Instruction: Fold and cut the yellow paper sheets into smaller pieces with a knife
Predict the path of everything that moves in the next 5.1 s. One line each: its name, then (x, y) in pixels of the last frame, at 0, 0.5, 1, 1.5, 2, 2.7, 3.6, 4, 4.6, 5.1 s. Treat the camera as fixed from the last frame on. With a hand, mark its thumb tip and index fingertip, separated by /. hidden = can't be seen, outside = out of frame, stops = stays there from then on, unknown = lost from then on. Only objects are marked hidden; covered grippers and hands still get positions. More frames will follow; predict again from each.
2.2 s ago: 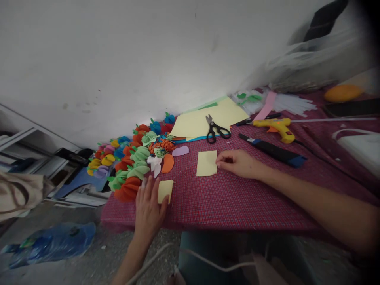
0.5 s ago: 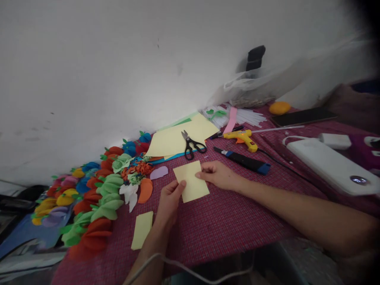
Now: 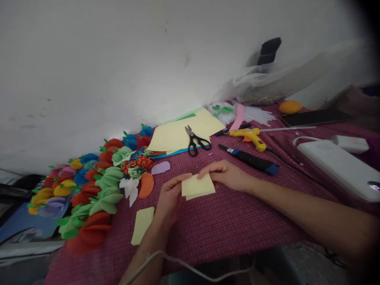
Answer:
small yellow paper piece: (198, 186) (198, 186) (195, 184) (194, 182) (194, 184) (193, 189) (200, 196) (198, 195) (203, 188) (194, 181)
left hand: (189, 182)/(190, 176) (183, 179)/(187, 169) (192, 182)/(189, 172) (194, 180)/(189, 170) (194, 181)/(194, 175) (195, 182)/(192, 186) (199, 186)/(196, 190) (196, 184)/(194, 190) (187, 180)/(189, 185) (193, 180)/(195, 188)
right hand: (205, 177)/(199, 179) (205, 178)/(199, 181) (201, 180)/(195, 175) (201, 186)/(198, 181) (201, 187)/(198, 184) (200, 193)/(200, 189) (201, 183)/(205, 188) (200, 180)/(202, 185) (204, 173)/(210, 180) (201, 180)/(205, 189)

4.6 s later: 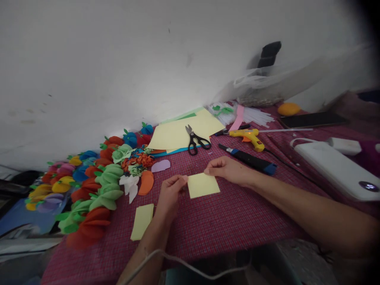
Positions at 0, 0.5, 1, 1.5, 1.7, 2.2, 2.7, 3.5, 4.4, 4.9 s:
small yellow paper piece: (203, 185) (195, 178) (198, 170) (189, 169) (190, 170) (195, 176) (200, 190) (205, 193) (209, 191) (208, 199)
left hand: (187, 177)/(189, 182) (193, 178)/(195, 186) (200, 186)/(193, 166) (188, 175)/(192, 174) (191, 176)/(193, 176) (197, 179)/(197, 176) (197, 181)/(198, 182) (200, 183)/(201, 186) (198, 184)/(199, 193) (202, 185)/(203, 193)
right hand: (204, 171)/(210, 177) (202, 178)/(205, 186) (202, 176)/(208, 183) (203, 165)/(206, 170) (199, 173)/(200, 177) (203, 174)/(205, 179) (203, 182)/(204, 187) (202, 177)/(206, 185) (207, 175)/(210, 179) (205, 183)/(209, 188)

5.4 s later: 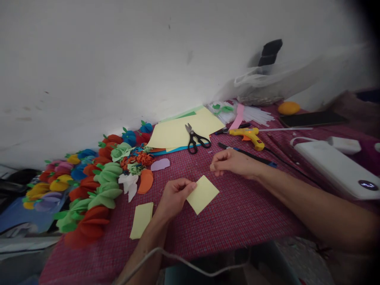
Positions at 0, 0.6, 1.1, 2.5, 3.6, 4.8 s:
small yellow paper piece: (202, 195) (207, 200) (211, 191) (202, 191) (195, 185) (193, 173)
left hand: (198, 184)/(196, 194) (203, 187)/(203, 196) (199, 185)/(198, 195) (195, 183)/(197, 191) (190, 181)/(193, 184) (179, 177)/(186, 178)
right hand: (209, 169)/(213, 173) (205, 185)/(207, 190) (209, 176)/(213, 180) (207, 165)/(209, 169) (196, 170)/(201, 174) (192, 167)/(199, 169)

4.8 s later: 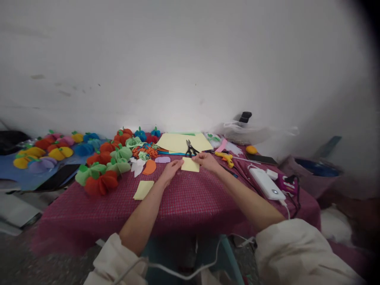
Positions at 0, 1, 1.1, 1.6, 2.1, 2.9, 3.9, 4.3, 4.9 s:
small yellow paper piece: (191, 165) (188, 176) (191, 174) (192, 164) (169, 199) (145, 189) stops
left hand: (184, 162)/(185, 167) (188, 168)/(186, 172) (187, 167)/(185, 171) (179, 167)/(179, 171) (172, 192)/(180, 201) (136, 203)/(141, 189) (143, 207)/(146, 196) (148, 205)/(147, 186) (147, 215)/(147, 192)
right hand: (192, 159)/(195, 163) (191, 169)/(192, 172) (195, 167)/(196, 170) (195, 159)/(196, 162) (167, 188)/(162, 178) (142, 179)/(142, 183) (150, 183)/(143, 182) (148, 191)/(145, 191) (152, 185)/(147, 183)

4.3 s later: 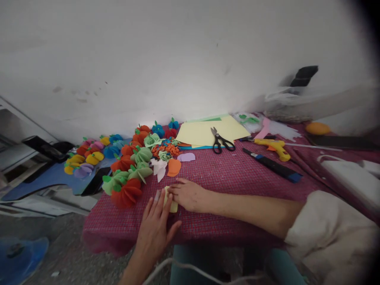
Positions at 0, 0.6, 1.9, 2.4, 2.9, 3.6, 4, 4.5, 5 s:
large yellow paper sheet: (208, 132) (208, 132) (207, 129) (198, 116) (208, 132) (233, 172) (225, 183) (225, 180) (210, 174)
large yellow paper sheet: hidden hidden hidden (198, 114) (210, 128) (244, 170) (237, 179) (230, 175) (236, 161)
left hand: (176, 219)/(172, 197) (177, 229)/(173, 203) (187, 226)/(182, 196) (184, 204)/(182, 186) (185, 205)/(183, 185) (229, 163)/(216, 148) (220, 173)/(213, 163) (215, 173)/(213, 165) (207, 174)/(210, 171)
right hand: (174, 201)/(171, 200) (177, 194)/(171, 190) (190, 134)/(189, 135) (201, 100)/(202, 107) unknown

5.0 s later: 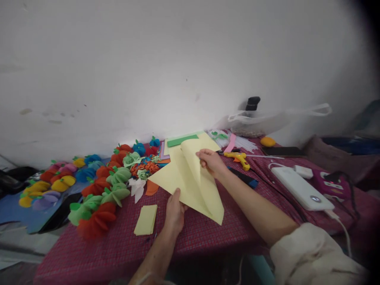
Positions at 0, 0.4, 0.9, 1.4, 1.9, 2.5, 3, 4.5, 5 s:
large yellow paper sheet: (186, 188) (191, 183) (190, 183) (187, 181) (213, 191) (207, 199) (202, 174) (220, 201) (222, 203)
large yellow paper sheet: (202, 174) (214, 121) (194, 129) (189, 140) (193, 142) stops
left hand: (181, 189)/(185, 185) (181, 189)/(186, 188) (181, 188)/(188, 188) (178, 187)/(185, 186) (184, 183)/(188, 179) (186, 184)/(189, 187) (185, 184)/(188, 189) (189, 188)/(192, 182) (189, 191)/(194, 184)
right hand: (197, 154)/(201, 156) (211, 110)/(214, 111) (186, 142)/(185, 143) (182, 147)/(186, 150) (223, 162)/(217, 163) (221, 175)/(219, 180) (221, 174)/(217, 174) (225, 172)/(223, 175) (227, 173)/(221, 174)

